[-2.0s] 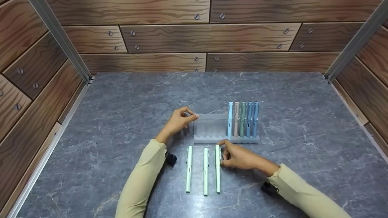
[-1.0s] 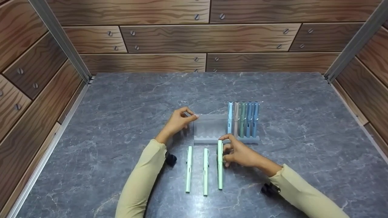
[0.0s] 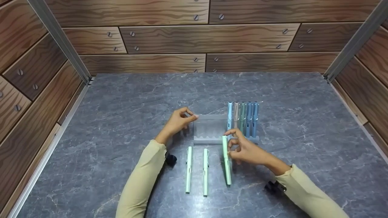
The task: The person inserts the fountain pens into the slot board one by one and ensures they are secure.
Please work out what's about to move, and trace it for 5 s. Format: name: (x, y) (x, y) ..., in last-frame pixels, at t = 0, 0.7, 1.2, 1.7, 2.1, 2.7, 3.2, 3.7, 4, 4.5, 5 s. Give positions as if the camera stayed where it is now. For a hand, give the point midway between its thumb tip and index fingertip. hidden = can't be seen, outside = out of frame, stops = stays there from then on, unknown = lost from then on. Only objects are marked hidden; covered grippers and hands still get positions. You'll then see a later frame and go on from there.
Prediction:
mint green fountain pen: (227, 160) (231, 144) (229, 134) (227, 125) (226, 120) stops
right hand: (231, 147) (236, 131) (234, 124) (234, 116) (233, 113) (230, 114) (229, 114) (229, 115) (228, 114) (228, 115) (225, 120)

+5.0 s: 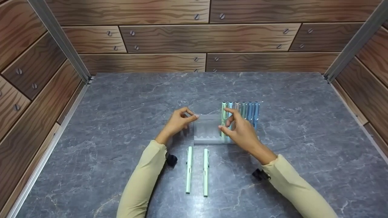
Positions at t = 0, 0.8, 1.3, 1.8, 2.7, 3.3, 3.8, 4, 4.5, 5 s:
mint green fountain pen: (206, 172) (206, 172) (206, 172) (206, 172) (207, 170) (210, 166) (213, 160) (214, 157) (219, 145) (222, 135)
right hand: (226, 120) (215, 148) (213, 157) (212, 159) (214, 157) (215, 151) (218, 146) (221, 143) (228, 132) (230, 123)

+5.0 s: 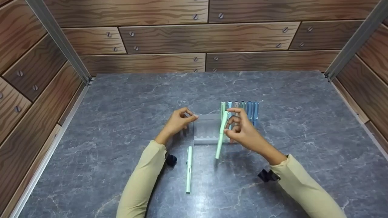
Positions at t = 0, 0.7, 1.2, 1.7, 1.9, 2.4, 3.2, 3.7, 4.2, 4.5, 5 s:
mint green fountain pen: (221, 135) (222, 123) (221, 121) (220, 120) (220, 120) stops
right hand: (230, 123) (231, 115) (230, 113) (228, 113) (227, 113) (224, 114) (223, 115) (224, 115) (220, 119) (216, 123) (209, 130)

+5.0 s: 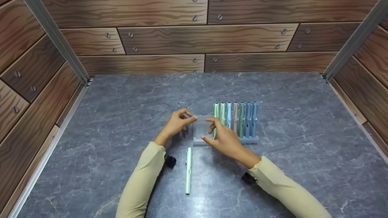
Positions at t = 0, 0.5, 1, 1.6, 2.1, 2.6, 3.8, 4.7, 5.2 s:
mint green fountain pen: (189, 170) (189, 170) (189, 170) (189, 170) (189, 170) (188, 170) (198, 171) (203, 155) (207, 142)
right hand: (209, 131) (201, 140) (196, 148) (193, 155) (193, 157) (192, 157) (198, 159) (205, 143) (209, 132)

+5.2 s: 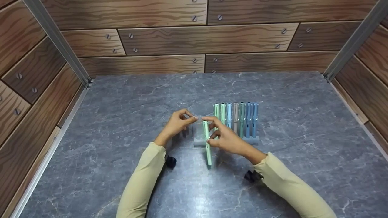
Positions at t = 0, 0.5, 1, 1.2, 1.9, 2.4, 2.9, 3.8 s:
mint green fountain pen: (207, 143) (209, 135) (211, 128) (211, 126) (212, 124) (211, 126) (211, 124) (210, 121)
right hand: (209, 132) (211, 125) (214, 120) (215, 118) (217, 117) (216, 120) (215, 118) (216, 114)

